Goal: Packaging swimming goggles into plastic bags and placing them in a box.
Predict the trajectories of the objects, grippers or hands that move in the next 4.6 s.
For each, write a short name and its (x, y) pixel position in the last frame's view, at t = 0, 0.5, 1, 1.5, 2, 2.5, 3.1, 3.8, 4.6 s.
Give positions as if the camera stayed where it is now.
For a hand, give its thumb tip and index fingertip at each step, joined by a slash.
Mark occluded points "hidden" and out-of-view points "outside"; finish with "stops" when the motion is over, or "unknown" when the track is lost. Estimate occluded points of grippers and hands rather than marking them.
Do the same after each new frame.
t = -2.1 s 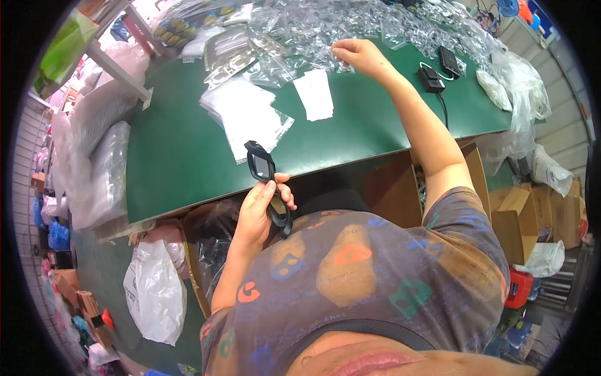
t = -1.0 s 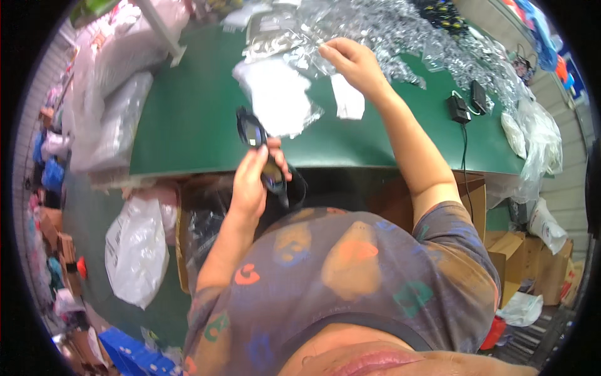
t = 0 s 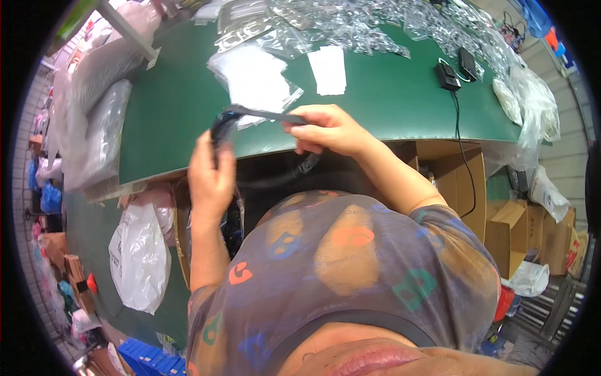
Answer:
black swimming goggles with mirrored lenses: (228, 132) (279, 165) (281, 159) (284, 159) (292, 151) (289, 144) (288, 150) (288, 150) (277, 146)
clear plastic goggle insert: (260, 146) (278, 163) (280, 159) (283, 161) (291, 151) (287, 142) (286, 148) (286, 146) hidden
small clear accessory packet: hidden hidden hidden (379, 43) (310, 156) (296, 161) (293, 167) (291, 166) hidden
white paper card: hidden hidden hidden hidden hidden hidden (325, 79) (325, 107) (281, 145)
left hand: (227, 147)/(222, 137) (285, 167)/(291, 156) (280, 157)/(291, 146) (284, 160)/(295, 147) (291, 152)/(303, 145) (272, 135)/(305, 134) (286, 161)/(297, 139) (286, 160)/(295, 140) (268, 149)/(291, 141)
right hand: (294, 133)/(284, 129) (362, 57)/(366, 49) (352, 63)/(351, 56) (371, 52)/(371, 48) (314, 130)/(311, 126) (293, 143)/(290, 137) (336, 97)/(338, 86) (337, 145)/(333, 127) (302, 177)/(298, 171)

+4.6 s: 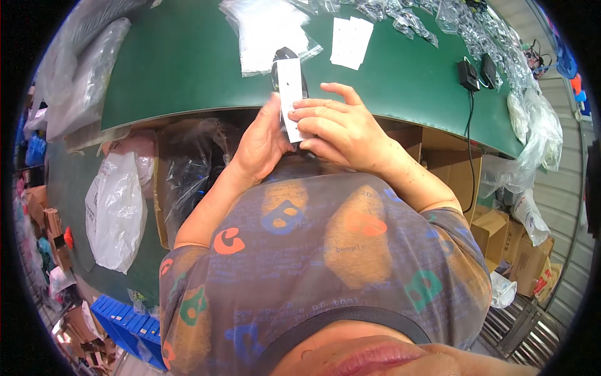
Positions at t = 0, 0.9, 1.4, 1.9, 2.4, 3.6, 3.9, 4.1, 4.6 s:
black swimming goggles with mirrored lenses: (286, 99) (250, 94) (283, 99) (279, 116) (272, 139) (295, 126) (336, 94) (364, 87) (357, 84)
white paper card: (292, 99) (252, 81) (283, 107) (274, 128) (270, 144) (298, 113) (347, 81) (379, 72) (369, 71)
left hand: (276, 101)/(302, 96) (253, 104)/(258, 80) (282, 119)/(291, 95) (278, 142)/(289, 116) (261, 123)/(289, 132) (303, 140)/(302, 123) (315, 80)/(317, 60) outside outside
right hand: (309, 138)/(307, 130) (361, 94)/(345, 87) (284, 67)/(304, 60) (307, 55)/(282, 54) (304, 118)/(283, 108) (302, 161)/(291, 132) (330, 128)/(330, 110) (353, 104)/(350, 95) (348, 105)/(345, 97)

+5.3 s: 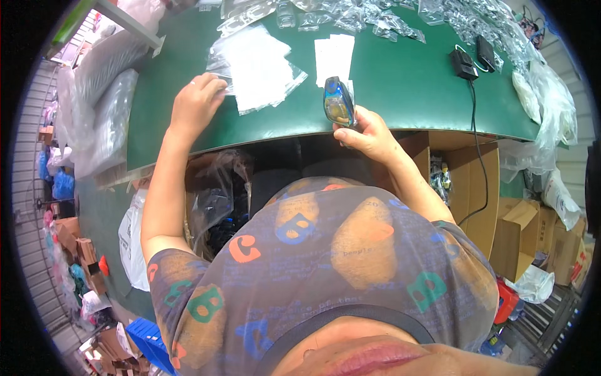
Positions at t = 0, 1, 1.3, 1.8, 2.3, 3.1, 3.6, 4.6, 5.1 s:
black swimming goggles with mirrored lenses: (340, 106) (308, 104) (294, 84) (284, 77) (296, 114) (265, 148) (276, 136) (268, 100) (248, 147)
white paper card: (350, 92) hidden hidden (298, 59) (319, 97) (266, 145) (273, 134) hidden hidden
clear plastic zip bag: (224, 80) (249, 132) (291, 137) (276, 124) (268, 140) (243, 114) (228, 109) (243, 110) (213, 137)
left hand: (221, 94)/(222, 86) (208, 118)/(204, 121) (249, 118)/(247, 112) (269, 122)/(261, 122) (235, 119)/(224, 114) (227, 111)/(231, 85) (256, 118)/(251, 115) (281, 145)/(278, 143) (241, 135)/(250, 115)
right hand: (335, 134)/(336, 124) (306, 126)/(299, 121) (283, 141)/(280, 110) (275, 121)/(277, 94) (283, 132)/(282, 112) (282, 175)/(279, 127) (295, 153)/(290, 123) (275, 124)/(275, 102) (272, 162)/(256, 141)

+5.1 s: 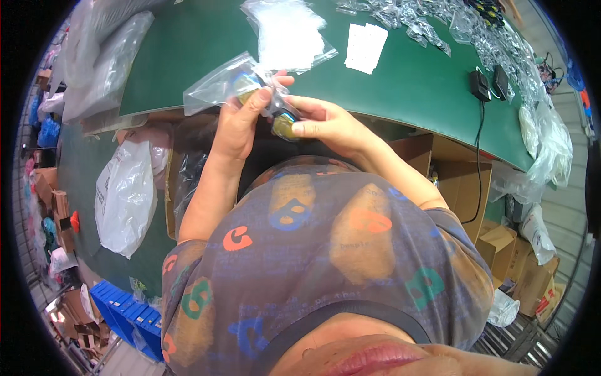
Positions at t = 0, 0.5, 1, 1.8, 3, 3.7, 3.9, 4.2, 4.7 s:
black swimming goggles with mirrored lenses: (268, 105) (253, 130) (263, 144) (283, 142) (284, 155) (288, 149) (285, 147) (288, 144) (295, 144)
clear plastic zip bag: (233, 86) (230, 111) (245, 129) (276, 130) (284, 153) (285, 148) (283, 147) (285, 143) (294, 142)
left hand: (266, 89)/(277, 73) (228, 114)/(262, 106) (257, 146)/(256, 142) (277, 137)/(277, 134) (281, 157)/(268, 154) (285, 148)/(285, 144) (282, 149)/(277, 139) (274, 135)/(270, 131) (286, 142)/(286, 139)
right hand: (292, 126)/(275, 102) (282, 159)/(261, 120) (274, 153)/(267, 144) (285, 138)/(286, 131) (297, 160)/(274, 134) (292, 160)/(281, 142) (292, 160)/(282, 143) (292, 156)/(283, 137) (290, 157)/(283, 137)

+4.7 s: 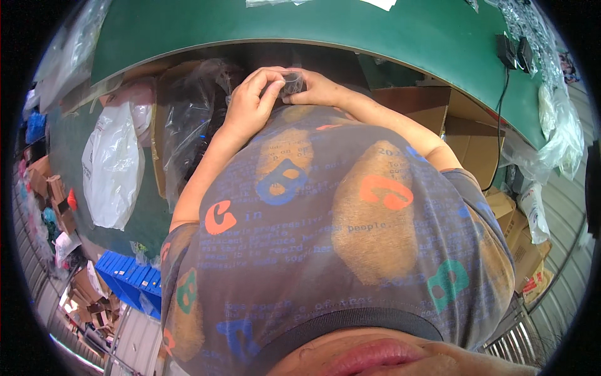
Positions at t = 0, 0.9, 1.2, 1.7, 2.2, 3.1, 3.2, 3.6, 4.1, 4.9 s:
left hand: (281, 84)/(280, 81) (291, 74)/(289, 69) (294, 90)/(286, 81) (300, 88)/(297, 78) (298, 79)/(299, 64) (300, 81)/(301, 65) (300, 81)/(300, 65) (303, 83)/(302, 65) (305, 85)/(301, 60) (312, 80)/(301, 48)
right hand: (286, 101)/(277, 78) (311, 72)/(307, 67) (317, 72)/(315, 68) (321, 71)/(311, 71) (321, 69)/(317, 59) (311, 74)/(310, 65) (310, 73)/(308, 65) (306, 76)/(302, 68) stops

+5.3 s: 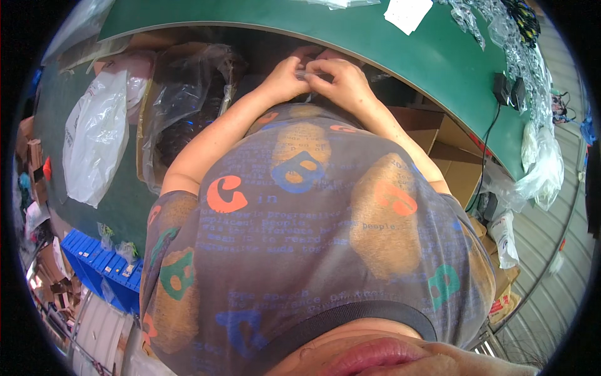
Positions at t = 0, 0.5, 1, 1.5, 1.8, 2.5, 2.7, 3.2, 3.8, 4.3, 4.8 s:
black swimming goggles with mirrored lenses: hidden hidden hidden (309, 88) (327, 95) (456, 173) (446, 168) hidden hidden hidden hidden
clear plastic zip bag: (301, 75) (301, 74) (301, 71) (310, 84) (326, 94) (456, 167) (447, 167) hidden hidden hidden hidden
large open cardboard box: (437, 146) (437, 146) (437, 146) (437, 146) (437, 146) (437, 146) (437, 146) (437, 146) (403, 174) (411, 180) (399, 170)
left hand: (321, 84)/(317, 51) (320, 81)/(318, 53) (313, 79)/(308, 48) (302, 81)/(300, 77) (303, 98)/(305, 94) (270, 54)/(276, 52) (274, 55)/(277, 54) (272, 66)/(274, 64) (398, 91)/(405, 92) (409, 81)/(430, 70) (411, 83)/(433, 73)
right hand: (312, 78)/(311, 69) (304, 76)/(304, 70) (318, 70)/(317, 61) (327, 86)/(324, 76) (346, 110)/(341, 98) (464, 158)/(465, 153) (462, 140)/(465, 136) (483, 79)/(483, 69) (460, 230)/(462, 236) (429, 234)/(432, 233) (437, 241)/(439, 242)

